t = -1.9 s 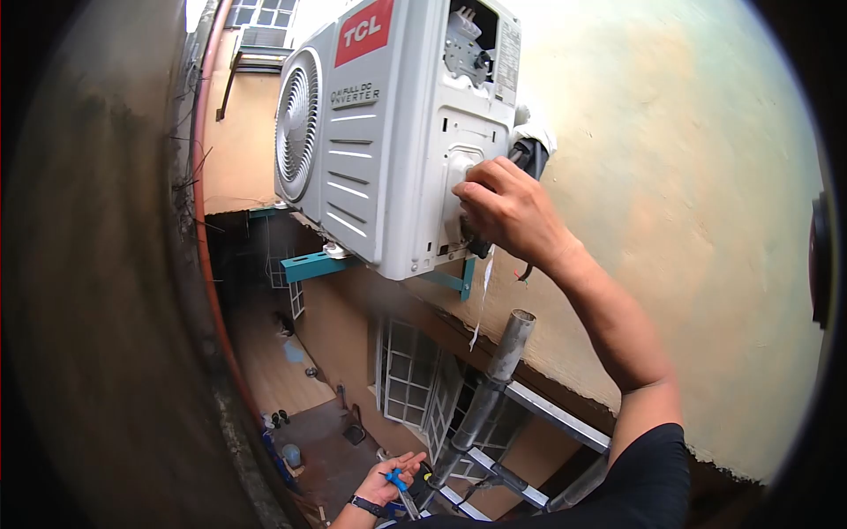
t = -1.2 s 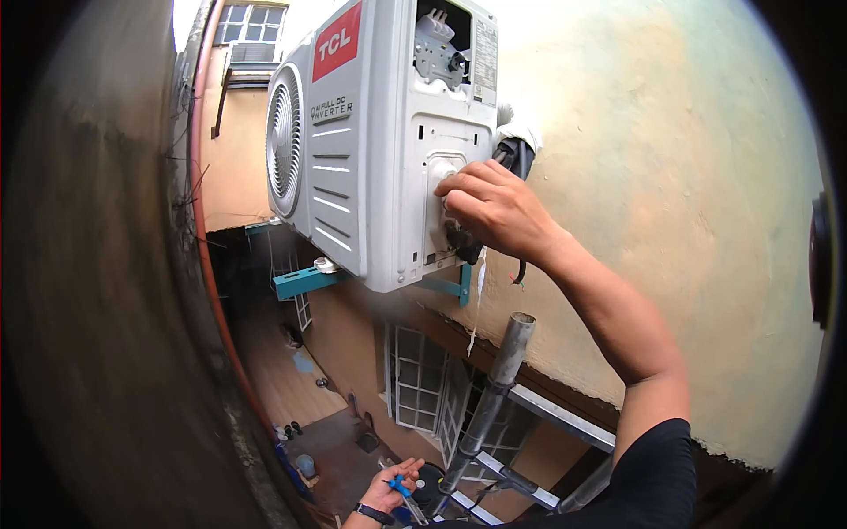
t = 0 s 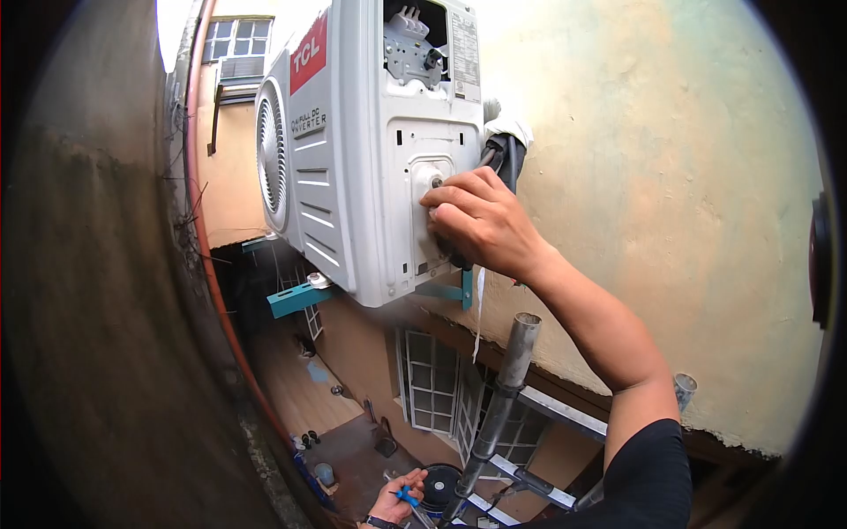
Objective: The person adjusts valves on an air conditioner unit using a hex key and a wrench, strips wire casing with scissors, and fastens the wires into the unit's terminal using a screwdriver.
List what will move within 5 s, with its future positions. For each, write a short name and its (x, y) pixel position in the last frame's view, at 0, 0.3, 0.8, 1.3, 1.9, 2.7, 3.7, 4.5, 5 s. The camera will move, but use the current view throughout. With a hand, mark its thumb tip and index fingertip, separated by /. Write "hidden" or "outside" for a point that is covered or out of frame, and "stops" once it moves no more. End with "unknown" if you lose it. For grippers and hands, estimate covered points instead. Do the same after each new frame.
silver adjustable wrench: (420, 514) (420, 514) (398, 477) (412, 267) (405, 276) (405, 275) (403, 275) (405, 274) (397, 276)
blue-handled hex key: (405, 496) (405, 495) (404, 480) (454, 326) (453, 327) (454, 325) (450, 324) stops
left hand: (410, 477)/(421, 469) (409, 480)/(417, 469) (405, 454)/(407, 443) (425, 246)/(416, 213) (427, 250)/(419, 222) (426, 252)/(419, 223) (424, 251)/(416, 222) (425, 251)/(420, 223) (421, 252)/(413, 224)
right hand: (446, 223)/(447, 217) (439, 219)/(436, 211) (443, 220)/(449, 211) (445, 216)/(449, 212) (451, 214)/(441, 203) (449, 219)/(445, 202) (452, 219)/(446, 198) stops

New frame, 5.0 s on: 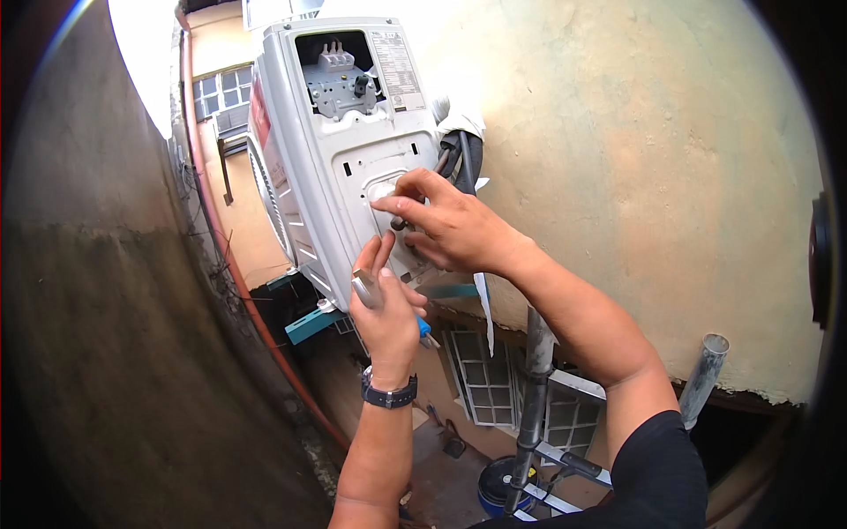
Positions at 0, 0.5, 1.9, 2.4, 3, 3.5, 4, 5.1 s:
silver adjustable wrench: (371, 292) (373, 311) (466, 286) (460, 253) (451, 251) (450, 255) (447, 259) (436, 195)
left hand: (385, 267)/(378, 243) (386, 285)/(387, 268) (428, 294)/(411, 273) (438, 265)/(420, 255) (429, 263)/(417, 252) (430, 256)/(418, 253) (429, 254)/(420, 254) (416, 215)/(402, 212)
right hand: (417, 234)/(398, 211) (411, 242)/(409, 222) (473, 301)/(477, 303) (463, 256)/(468, 254) (452, 254)/(458, 258) (446, 256)/(453, 272) (441, 262)/(448, 280) (439, 195)/(450, 192)

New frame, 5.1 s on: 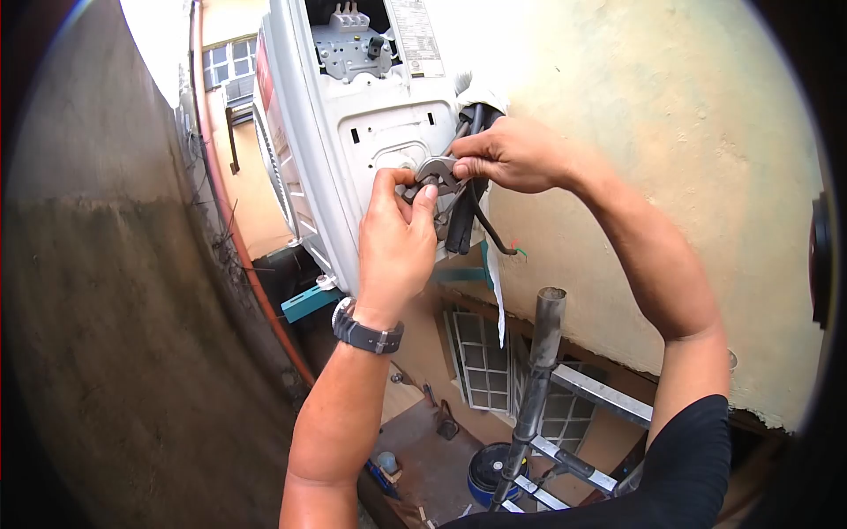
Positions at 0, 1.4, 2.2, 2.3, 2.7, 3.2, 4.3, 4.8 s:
silver adjustable wrench: (453, 171) (427, 183) (426, 188) (428, 192) (431, 193) (432, 201) outside outside
blue-handled hex key: hidden hidden hidden hidden hidden hidden (565, 517) outside
brass hex valve cap: (430, 180) (429, 181) (442, 180) (445, 180) (448, 180) (447, 182) hidden hidden
left hand: (430, 191)/(413, 186) (419, 216)/(403, 204) (418, 208)/(404, 203) (417, 209)/(405, 202) (414, 212)/(405, 202) (410, 208)/(404, 197) (589, 488)/(594, 491) (616, 479)/(617, 469)
right hand: (457, 171)/(469, 168) (432, 194)/(448, 174) (430, 203)/(459, 194) (435, 205)/(464, 199) (442, 212)/(462, 208) (434, 219)/(460, 218) (558, 522)/(580, 503) outside

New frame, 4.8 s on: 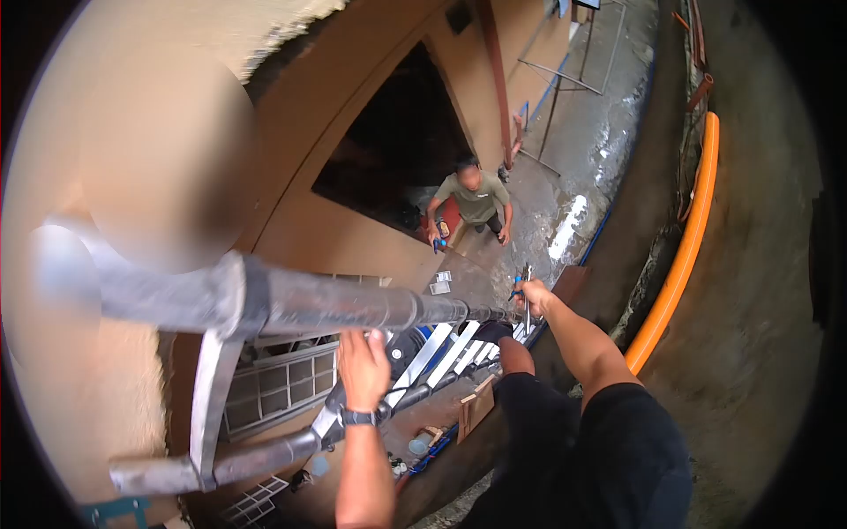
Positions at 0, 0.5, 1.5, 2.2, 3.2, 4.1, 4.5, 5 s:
silver adjustable wrench: (527, 302) (515, 275) (508, 263) hidden hidden hidden hidden hidden
blue-handled hex key: (517, 287) (509, 263) (507, 260) hidden hidden hidden hidden hidden
blue-handled scissors: hidden hidden hidden hidden (464, 391) outside outside hidden
blue-handled screwdriver: hidden hidden hidden hidden (471, 397) outside hidden hidden
left hand: (373, 333)/(359, 325) (378, 335)/(366, 334) (368, 350)/(357, 355) (371, 345)/(363, 348) (355, 417)/(355, 384) outside unknown
right hand: (512, 287)/(514, 281) (505, 266)/(515, 260) (506, 258)/(514, 257) (489, 283)/(499, 281) (488, 398)/(477, 385) outside outside/(203, 526) unknown

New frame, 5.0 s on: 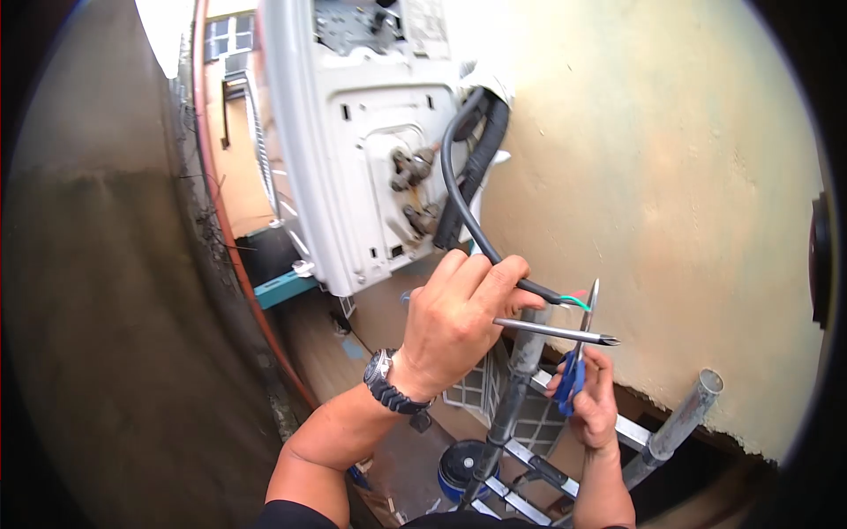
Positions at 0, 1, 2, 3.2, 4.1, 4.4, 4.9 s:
blue-handled scissors: (578, 354) (457, 140) (570, 293) (573, 368) (584, 394) (580, 378) (588, 375)
blue-handled screwdriver: (516, 325) outside (437, 330) (545, 353) (540, 353) (557, 366) (560, 360)
black electrical cable: (457, 198) (383, 106) (445, 232) (556, 213) (576, 217) (578, 222) (587, 229)
left hand: (520, 294)/(523, 266) (365, 2)/(351, 13) (510, 326)/(467, 267) (568, 344)/(579, 326) (576, 354)/(583, 322) (581, 360)/(587, 338) (591, 361)/(596, 333)
right hand: (581, 398)/(584, 346) (464, 180)/(458, 132) (528, 345)/(568, 275) (554, 386)/(597, 340) (564, 409)/(571, 367) (562, 395)/(586, 356) (582, 384)/(603, 363)

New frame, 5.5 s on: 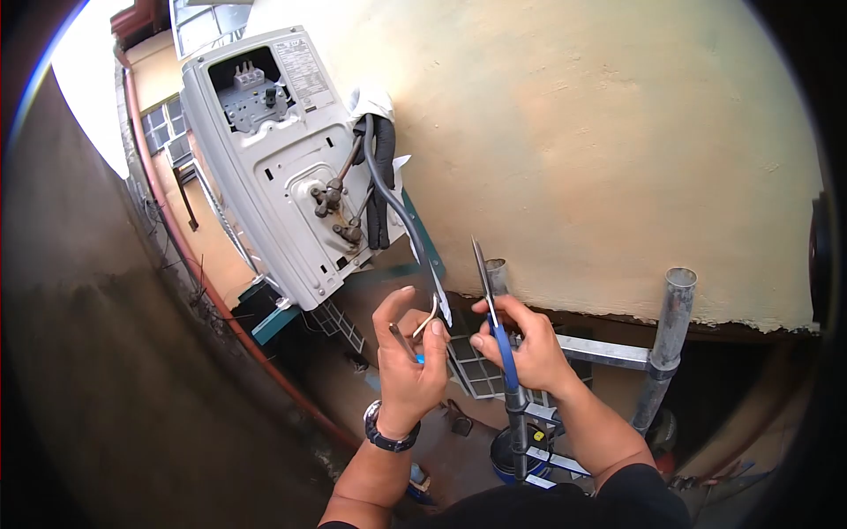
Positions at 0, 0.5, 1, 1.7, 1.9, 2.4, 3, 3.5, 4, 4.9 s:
blue-handled scissors: (495, 320) (432, 290) (451, 288) (468, 294) (493, 319) (508, 309) (507, 305) (506, 326) (453, 284) (471, 315)
blue-handled screwdriver: (409, 349) (398, 363) (371, 367) (416, 318) (427, 313) (462, 307) (464, 312) (439, 320) (393, 338) (386, 314)
black electrical cable: (394, 205) (379, 208) (380, 196) (395, 205) (401, 202) (416, 198) (411, 201) (411, 208) (381, 206) (366, 198)
left hand: (439, 322)/(408, 291) (400, 322)/(404, 282) (405, 311)/(403, 290) (442, 298)/(433, 305) (449, 289)/(456, 304) (477, 289)/(480, 296) (480, 293)/(479, 295) (457, 303)/(456, 315) (420, 310)/(409, 324) (419, 296)/(433, 295)
right hand: (473, 342)/(480, 308) (407, 311)/(411, 271) (415, 324)/(418, 271) (446, 309)/(452, 262) (479, 347)/(495, 302) (499, 322)/(510, 284) (504, 312)/(510, 284) (495, 329)/(506, 313) (424, 319)/(426, 266) (457, 347)/(470, 298)

